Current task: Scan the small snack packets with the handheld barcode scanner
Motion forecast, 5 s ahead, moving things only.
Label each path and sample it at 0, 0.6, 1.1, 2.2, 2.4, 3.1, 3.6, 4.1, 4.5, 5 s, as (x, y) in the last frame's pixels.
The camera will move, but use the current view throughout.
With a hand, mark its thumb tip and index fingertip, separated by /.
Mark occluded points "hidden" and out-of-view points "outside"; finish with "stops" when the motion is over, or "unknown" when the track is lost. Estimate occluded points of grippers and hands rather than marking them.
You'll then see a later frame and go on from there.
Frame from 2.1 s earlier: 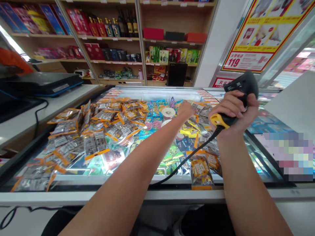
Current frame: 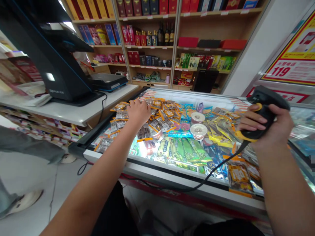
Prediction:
black and yellow barcode scanner: (263, 110) outside (305, 107) (222, 128) (218, 130) (222, 126) (255, 116) outside outside (305, 117)
orange-edged clear snack packet: (240, 178) (240, 178) (219, 137) (191, 108) (190, 106) (188, 106) (150, 95) hidden hidden hidden
orange-edged clear snack packet: hidden hidden hidden hidden hidden hidden hidden hidden (245, 155) (200, 127)
left hand: (150, 107)/(147, 106) (229, 159)/(219, 148) (219, 132)/(219, 126) (189, 113)/(184, 101) (187, 111)/(184, 99) (184, 108)/(184, 98) (160, 99)/(156, 95) (228, 151)/(235, 142) (237, 167)/(246, 162) (201, 134)/(199, 130)
right hand: (268, 109)/(260, 103) outside/(275, 105) (233, 134)/(238, 126) (214, 124)/(217, 131) (209, 126)/(215, 133) (215, 121)/(216, 126) (259, 111)/(254, 110) outside outside (273, 118)/(276, 121)

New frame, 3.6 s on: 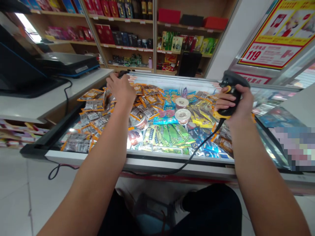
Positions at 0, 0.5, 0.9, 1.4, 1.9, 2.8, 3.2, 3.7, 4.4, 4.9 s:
black and yellow barcode scanner: (232, 94) (311, 96) (303, 97) (271, 92) (211, 108) (202, 106) (203, 106) (208, 104) (225, 98) (214, 101)
orange-edged clear snack packet: hidden hidden (222, 133) (183, 111) (177, 99) (179, 93) (178, 95) (177, 89) hidden hidden
orange-edged clear snack packet: hidden hidden hidden hidden (186, 113) (186, 113) (186, 113) (186, 113) (186, 113) (180, 94)
left hand: (137, 82)/(132, 77) (208, 131)/(214, 122) (215, 144)/(222, 139) (184, 118)/(182, 114) (177, 105)/(174, 99) (179, 102)/(178, 97) (178, 103)/(177, 98) (177, 96)/(177, 93) (166, 96)/(164, 88) (176, 97)/(178, 100)
right hand: (236, 89)/(231, 89) outside/(303, 82) (290, 96)/(292, 92) (246, 95)/(248, 99) (206, 102)/(206, 107) (196, 102)/(196, 107) (196, 101)/(197, 108) (204, 98)/(200, 102) (223, 92)/(219, 96) (211, 97)/(206, 101)

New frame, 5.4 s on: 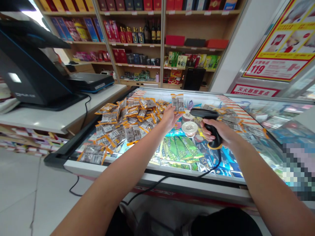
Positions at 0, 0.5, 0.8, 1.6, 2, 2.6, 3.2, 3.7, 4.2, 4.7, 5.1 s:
black and yellow barcode scanner: (209, 125) (219, 119) (258, 115) outside outside outside (301, 110) (284, 111) (251, 110) (205, 121) (200, 123)
orange-edged clear snack packet: (178, 104) (170, 95) hidden hidden hidden hidden hidden hidden hidden hidden hidden
orange-edged clear snack packet: hidden hidden hidden hidden hidden hidden (203, 126) (197, 123) (177, 112) (168, 105) (167, 104)
left hand: (175, 107)/(176, 103) (167, 102)/(172, 96) (160, 108)/(158, 101) (259, 139)/(250, 119) (245, 138)/(238, 124) (236, 125)/(226, 115) (215, 113)/(211, 117) (196, 125)/(197, 123) (179, 115)/(181, 108) (169, 107)/(168, 101) (169, 106)/(168, 101)
right hand: (202, 121)/(204, 127) (214, 113)/(213, 117) (260, 108)/(261, 107) outside outside/(304, 111) outside/(303, 104) (277, 118)/(268, 113) (288, 122)/(277, 120) (250, 104)/(245, 108) (197, 118)/(200, 126) (192, 121)/(196, 128)

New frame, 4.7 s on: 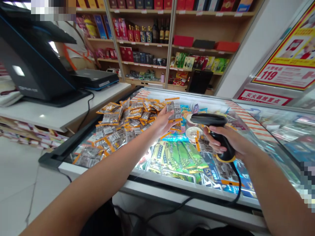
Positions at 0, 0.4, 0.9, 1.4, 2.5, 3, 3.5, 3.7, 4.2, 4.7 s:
black and yellow barcode scanner: (217, 132) (211, 135) (233, 124) (262, 118) (239, 123) (219, 133) (226, 129) (241, 122) (264, 117) (229, 131)
orange-edged clear snack packet: (174, 109) (173, 109) (153, 96) hidden hidden hidden hidden hidden hidden hidden
orange-edged clear snack packet: hidden hidden hidden hidden (195, 126) (178, 111) (177, 112) (169, 112) hidden hidden
orange-edged clear snack packet: (206, 144) (206, 144) (206, 144) (206, 144) (206, 144) (206, 144) (206, 144) (206, 144) (206, 150) (181, 113)
left hand: (175, 112)/(175, 106) (175, 111)/(175, 106) (150, 103)/(152, 94) (159, 110)/(159, 100) (194, 133)/(188, 130) (183, 117)/(177, 112) (175, 116)/(179, 111) (171, 124)/(173, 119) (207, 156)/(204, 144) (180, 114)/(176, 118)
right hand: (207, 128)/(210, 137) (201, 131)/(206, 139) (226, 116)/(222, 121) (257, 110)/(257, 112) (233, 115)/(230, 121) (213, 128)/(212, 135) (221, 123)/(216, 128) (237, 116)/(232, 119) (263, 112)/(257, 111) (221, 125)/(218, 131)

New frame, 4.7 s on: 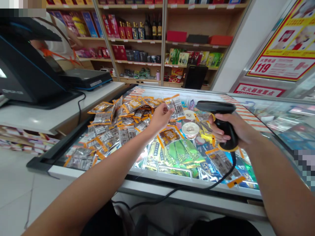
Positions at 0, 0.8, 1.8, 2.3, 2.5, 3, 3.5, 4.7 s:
black and yellow barcode scanner: (221, 123) (231, 116) (243, 112) (219, 124) (217, 125) (237, 114) (255, 109) (221, 123)
orange-edged clear snack packet: (175, 108) (171, 121) hidden hidden hidden hidden hidden hidden
orange-edged clear snack packet: hidden hidden (202, 114) (176, 99) (174, 98) (173, 118) hidden hidden
orange-edged clear snack packet: hidden hidden hidden hidden hidden hidden (220, 124) (178, 96)
left hand: (173, 109)/(169, 113) (169, 114)/(165, 119) (201, 118)/(201, 115) (176, 101)/(172, 99) (175, 100)/(171, 99) (173, 113)/(173, 105) (223, 122)/(212, 119) (178, 100)/(175, 97)
right hand: (214, 117)/(211, 123) (225, 110)/(221, 114) (238, 105)/(234, 108) (210, 120)/(211, 127) (207, 121)/(213, 130) (232, 107)/(228, 112) (253, 100)/(250, 104) (212, 119)/(213, 127)

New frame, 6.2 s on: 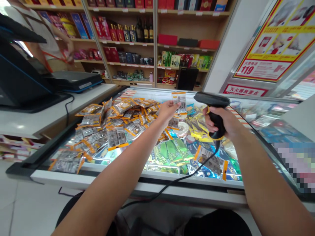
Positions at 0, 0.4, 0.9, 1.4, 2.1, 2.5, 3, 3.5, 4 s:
black and yellow barcode scanner: (215, 114) (203, 118) (224, 108) (247, 98) (206, 124) (206, 124) (214, 116) (205, 120) (200, 120)
orange-edged clear snack packet: (180, 104) (166, 94) (172, 120) (170, 116) hidden hidden hidden hidden hidden
orange-edged clear snack packet: (211, 161) (211, 161) (211, 161) (213, 165) (169, 116) (169, 116) (185, 132) (175, 128) (164, 122)
left hand: (181, 103)/(179, 105) (169, 94)/(167, 95) (171, 110)/(169, 107) (207, 163)/(209, 153) (167, 111)/(175, 109) (168, 111)/(176, 110) (192, 133)/(190, 123) (179, 131)/(179, 120) (168, 127)/(169, 118)
right hand: (209, 109)/(206, 113) (195, 117)/(198, 123) (218, 101)/(214, 106) (256, 94)/(246, 97) (199, 129)/(205, 133) (199, 128)/(206, 133) (205, 113)/(208, 115) (197, 121)/(204, 121) (193, 123)/(202, 124)

